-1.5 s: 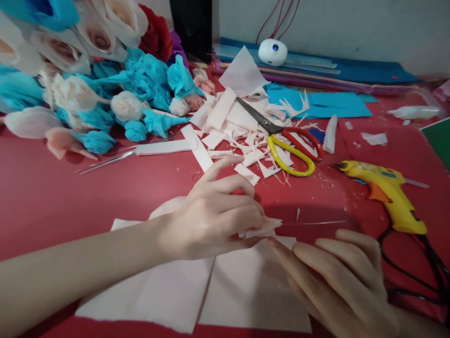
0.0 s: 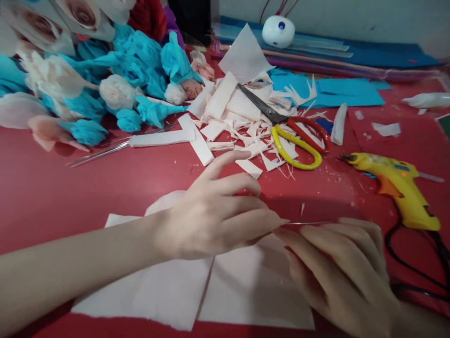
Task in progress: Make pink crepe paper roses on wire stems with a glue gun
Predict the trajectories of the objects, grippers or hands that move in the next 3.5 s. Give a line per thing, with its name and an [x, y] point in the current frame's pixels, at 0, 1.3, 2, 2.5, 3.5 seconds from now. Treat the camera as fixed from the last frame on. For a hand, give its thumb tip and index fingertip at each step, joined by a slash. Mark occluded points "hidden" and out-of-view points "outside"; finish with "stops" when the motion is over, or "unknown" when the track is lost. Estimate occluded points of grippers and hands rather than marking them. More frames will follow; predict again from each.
rolled pale pink crepe paper bud: [271, 225] [258, 225] [256, 220] [258, 219] [256, 195]
left hand: [272, 225]/[272, 221] [272, 229]/[276, 220] [275, 237]/[273, 219] [273, 235]/[276, 221] [262, 199]/[265, 195]
right hand: [292, 246]/[278, 231] [287, 231]/[281, 221] [285, 232]/[283, 228] [286, 230]/[283, 232] [409, 184]/[405, 181]

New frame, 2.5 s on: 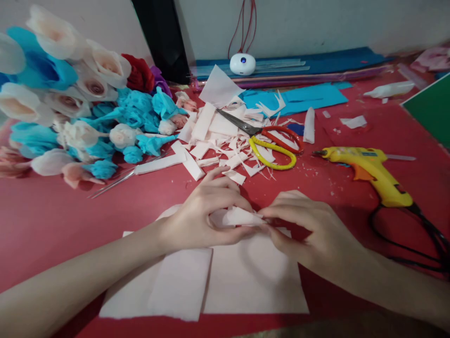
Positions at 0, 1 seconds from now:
rolled pale pink crepe paper bud: [240, 217] [235, 198]
left hand: [254, 229]/[255, 217] [241, 200]/[242, 197]
right hand: [263, 222]/[260, 224] [357, 169]/[357, 167]

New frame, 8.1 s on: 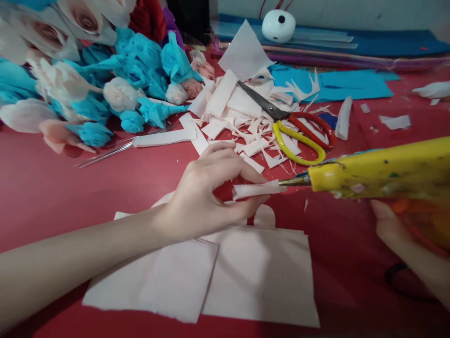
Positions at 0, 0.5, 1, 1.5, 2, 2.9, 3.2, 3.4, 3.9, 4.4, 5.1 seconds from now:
yellow hot glue gun: hidden hidden [392, 161] outside [428, 158] outside stops
left hand: [267, 190]/[267, 195] [268, 190]/[269, 195] [261, 190]/[264, 189] [270, 192]/[272, 192] [264, 194]/[265, 194] [266, 199]/[274, 200] [269, 203]/[271, 195] [269, 202]/[273, 190] [260, 196]/[267, 178] [267, 197]/[272, 175] [264, 201]/[269, 173]

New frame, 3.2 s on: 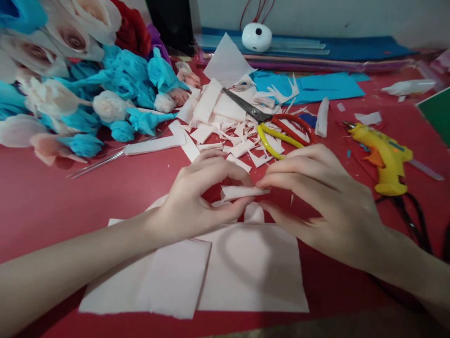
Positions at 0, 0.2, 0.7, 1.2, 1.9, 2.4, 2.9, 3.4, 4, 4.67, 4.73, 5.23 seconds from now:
rolled pale pink crepe paper bud: [243, 192] [243, 190] [237, 186] [241, 187] [243, 186] [245, 193] [246, 197] [244, 198] [244, 196] [246, 198] stops
left hand: [253, 199]/[254, 191] [253, 197]/[254, 186] [245, 192]/[249, 175] [250, 193]/[252, 173] [248, 197]/[250, 171] [253, 204]/[256, 179] [252, 209]/[257, 195] [250, 211]/[256, 197] [249, 206]/[249, 197] [252, 208]/[244, 195] [252, 209]/[243, 196] [252, 215]/[243, 198]
right hand: [263, 200]/[265, 187] [264, 199]/[264, 187] [268, 197]/[262, 180] [278, 194]/[269, 173] [273, 202]/[267, 182] [276, 196]/[273, 183] [272, 197]/[270, 193] [271, 199]/[275, 201] [273, 197]/[276, 202] [277, 202]/[271, 191] [277, 203]/[271, 193] [277, 202]/[267, 199]

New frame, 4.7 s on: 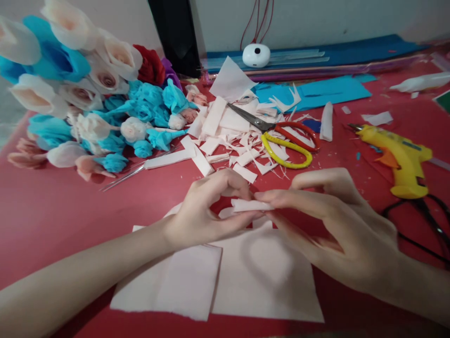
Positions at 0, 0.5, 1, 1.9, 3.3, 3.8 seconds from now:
right hand: [280, 210]/[273, 200] [280, 209]/[270, 206] [279, 212]/[271, 210] [310, 176]/[310, 158] [299, 159]/[293, 143] [313, 142]/[297, 159]

